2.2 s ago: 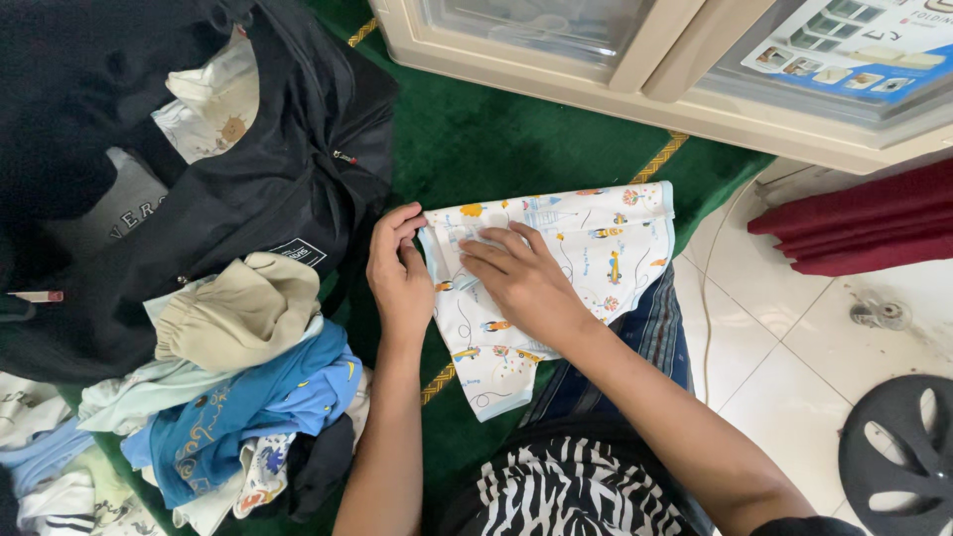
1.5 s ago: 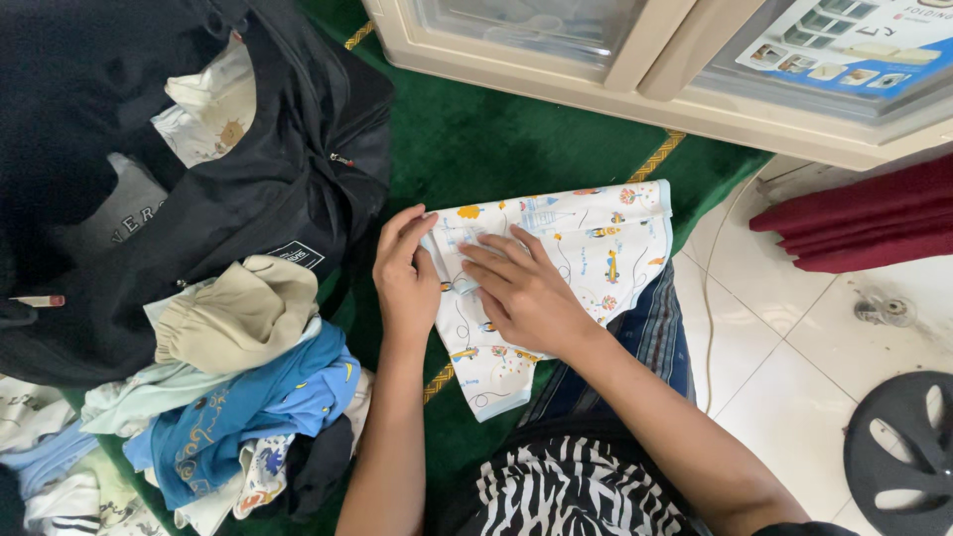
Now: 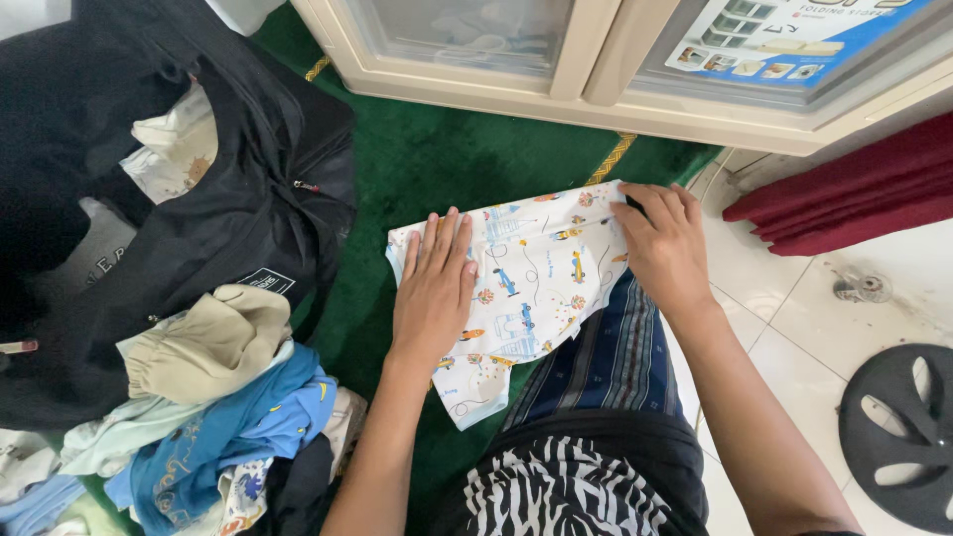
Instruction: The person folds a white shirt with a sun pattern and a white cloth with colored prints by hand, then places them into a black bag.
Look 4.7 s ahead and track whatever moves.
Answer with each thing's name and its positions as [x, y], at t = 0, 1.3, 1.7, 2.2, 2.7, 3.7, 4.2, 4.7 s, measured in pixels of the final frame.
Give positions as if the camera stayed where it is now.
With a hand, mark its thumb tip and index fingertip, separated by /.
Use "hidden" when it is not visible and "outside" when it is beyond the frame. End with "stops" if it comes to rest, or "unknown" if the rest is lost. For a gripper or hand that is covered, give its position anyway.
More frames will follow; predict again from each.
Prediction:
left hand: [472, 264]/[464, 219] [469, 264]/[459, 213] [498, 248]/[484, 209] [577, 227]/[555, 185] [454, 242]/[437, 192] [456, 246]/[436, 196] [423, 265]/[435, 230] [436, 270]/[442, 232]
right hand: [628, 222]/[619, 207] [567, 223]/[589, 173] [581, 222]/[592, 172] [582, 227]/[592, 173] [581, 222]/[589, 171] [563, 226]/[578, 177] [485, 312]/[455, 285] [480, 304]/[459, 282]

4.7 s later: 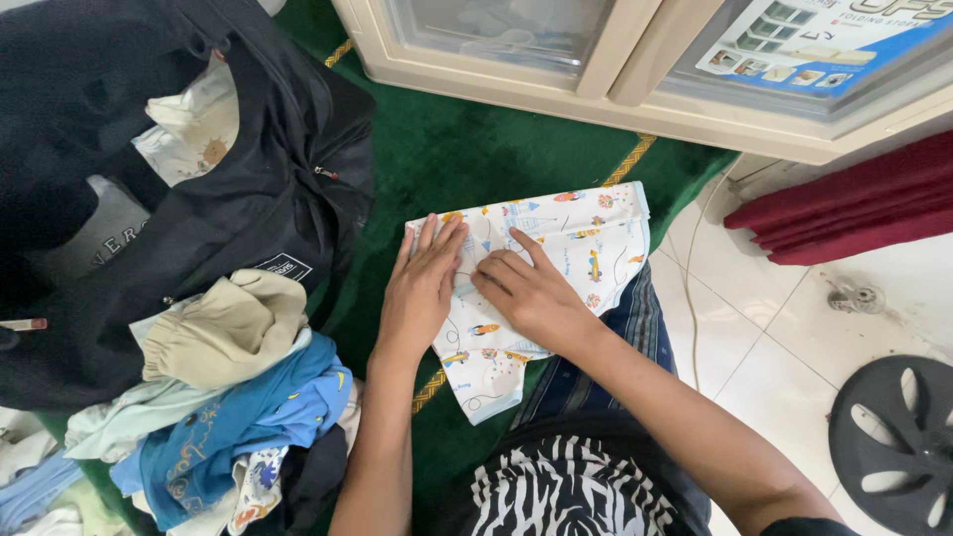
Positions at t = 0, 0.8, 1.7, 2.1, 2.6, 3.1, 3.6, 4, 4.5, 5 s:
left hand: [454, 263]/[463, 226] [480, 272]/[472, 225] [488, 297]/[484, 251] [482, 304]/[496, 270] [481, 304]/[496, 268] [478, 270]/[461, 213] [490, 264]/[461, 210] [491, 263]/[464, 208] [490, 267]/[463, 211] [484, 270]/[464, 210]
right hand: [498, 299]/[478, 276] [514, 282]/[496, 257] [519, 271]/[497, 251] [516, 261]/[500, 250] [512, 258]/[498, 236] [486, 256]/[475, 207] [549, 234]/[560, 184] [543, 227]/[561, 184] [553, 252]/[563, 201] [476, 268]/[482, 210]

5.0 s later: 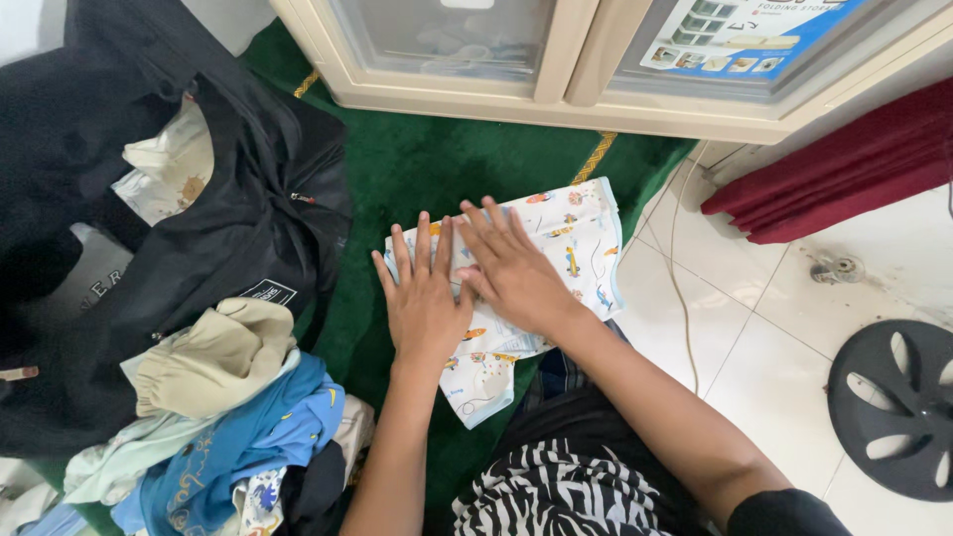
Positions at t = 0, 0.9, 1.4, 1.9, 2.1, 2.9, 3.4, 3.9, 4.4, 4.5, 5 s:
white baby shirt with colored prints: [503, 278] [503, 278] [503, 278] [503, 278] [503, 278] [499, 288] [499, 286] [500, 240] [500, 238] [503, 239] [499, 232]
left hand: [470, 276]/[444, 221] [450, 266]/[418, 226] [453, 269]/[419, 226] [455, 268]/[420, 225] [454, 268]/[420, 224] [409, 258]/[390, 239] [404, 239]/[394, 239] [395, 183]/[377, 176] [403, 177]/[380, 156] [410, 190]/[386, 156] [534, 307]/[526, 262]
right hand: [460, 274]/[460, 219] [544, 226]/[558, 176] [486, 248]/[497, 195] [485, 260]/[487, 203] [542, 230]/[550, 176] [594, 200]/[607, 182] [604, 190]/[605, 182] [597, 146]/[622, 140] [596, 156]/[613, 150] [602, 160]/[619, 149] [582, 297]/[587, 269]

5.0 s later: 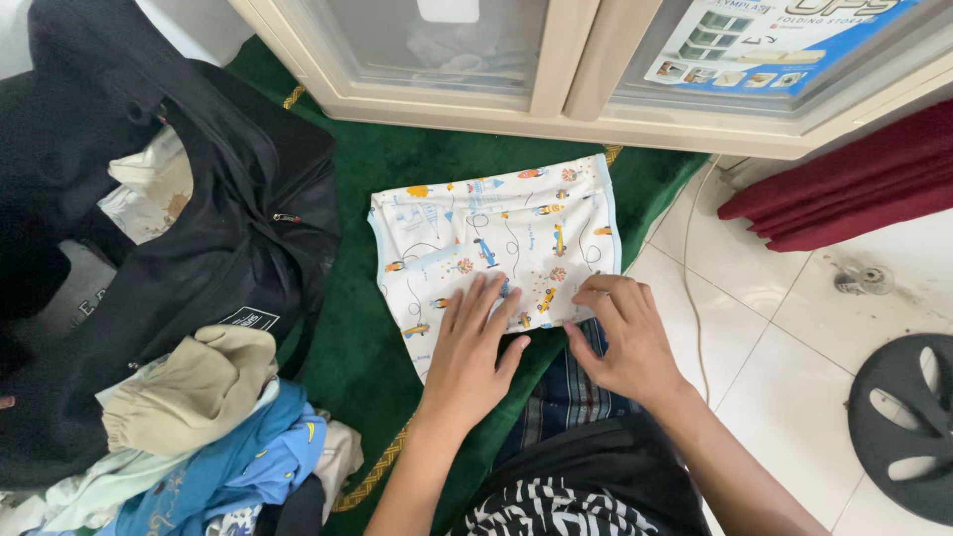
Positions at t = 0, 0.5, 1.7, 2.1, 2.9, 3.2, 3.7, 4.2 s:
white baby shirt with colored prints: [491, 253] [494, 252] [481, 229] [480, 231] [479, 229] stops
left hand: [523, 338]/[515, 292] [493, 341]/[512, 298] [564, 191]/[560, 189] [565, 193]/[564, 184] [570, 204]/[568, 193] [562, 195]/[560, 181] [568, 205]/[569, 192] [551, 192]/[550, 183]
right hand: [573, 328]/[578, 300] [622, 304]/[626, 295] [646, 206]/[648, 180] [596, 229]/[616, 175] [607, 203]/[611, 182] [615, 210]/[623, 173] [588, 217]/[608, 160] [601, 220]/[619, 183]

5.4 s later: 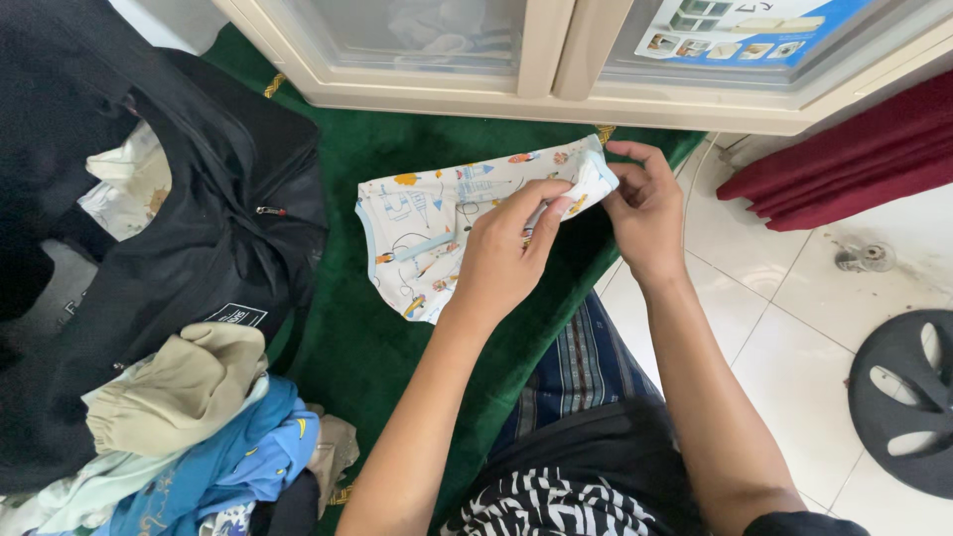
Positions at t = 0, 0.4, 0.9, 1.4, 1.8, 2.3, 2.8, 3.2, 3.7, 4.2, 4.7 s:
white baby shirt with colored prints: [466, 219] [490, 228] [488, 233] [485, 240] [488, 238] [492, 244] [489, 247] stops
left hand: [566, 202]/[568, 187] [594, 273]/[609, 252] [593, 309]/[604, 282] [383, 326]/[384, 309] [426, 316]/[411, 312] [423, 330]/[395, 305] [417, 355]/[385, 323] [397, 338]/[389, 318] [460, 303]/[441, 251] stops
right hand: [601, 188]/[612, 146] [606, 196]/[620, 157] [629, 222]/[621, 204] [544, 321]/[534, 292] [529, 303]/[515, 287] [546, 308]/[525, 292] [569, 312]/[546, 297] [560, 311]/[538, 294] [474, 297]/[473, 241] [541, 258]/[553, 208] [489, 271]/[499, 210]

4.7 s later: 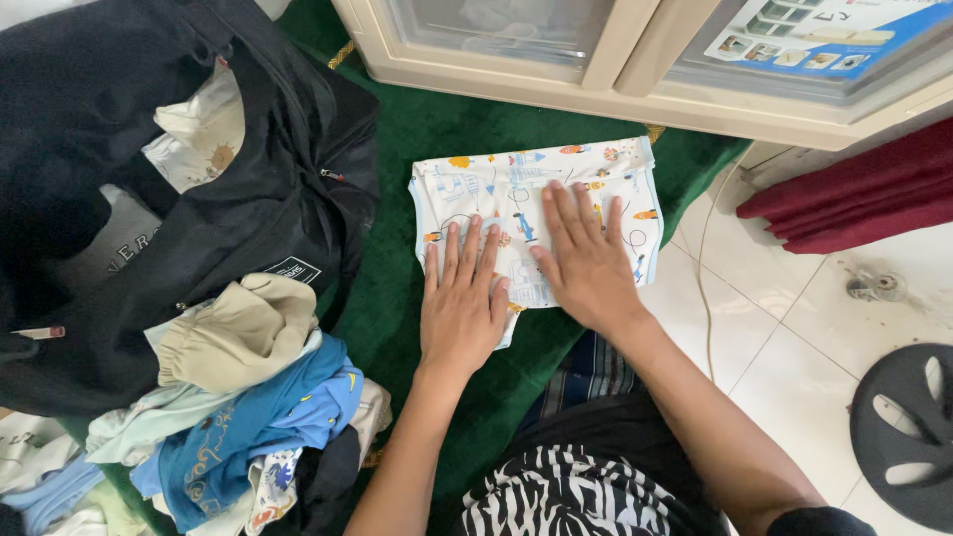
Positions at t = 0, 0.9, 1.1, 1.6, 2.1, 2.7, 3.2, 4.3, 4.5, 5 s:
left hand: [504, 283]/[491, 228] [501, 240]/[486, 187] [502, 241]/[490, 188] [505, 243]/[491, 189] [491, 244]/[471, 192] [492, 248]/[486, 195] [494, 249]/[488, 198] stops
right hand: [536, 251]/[552, 191] [504, 235]/[514, 178] [544, 221]/[562, 167] [561, 218]/[579, 163] [562, 220]/[582, 165] [495, 231]/[503, 175] [548, 219]/[567, 166] [589, 215]/[613, 161] stops

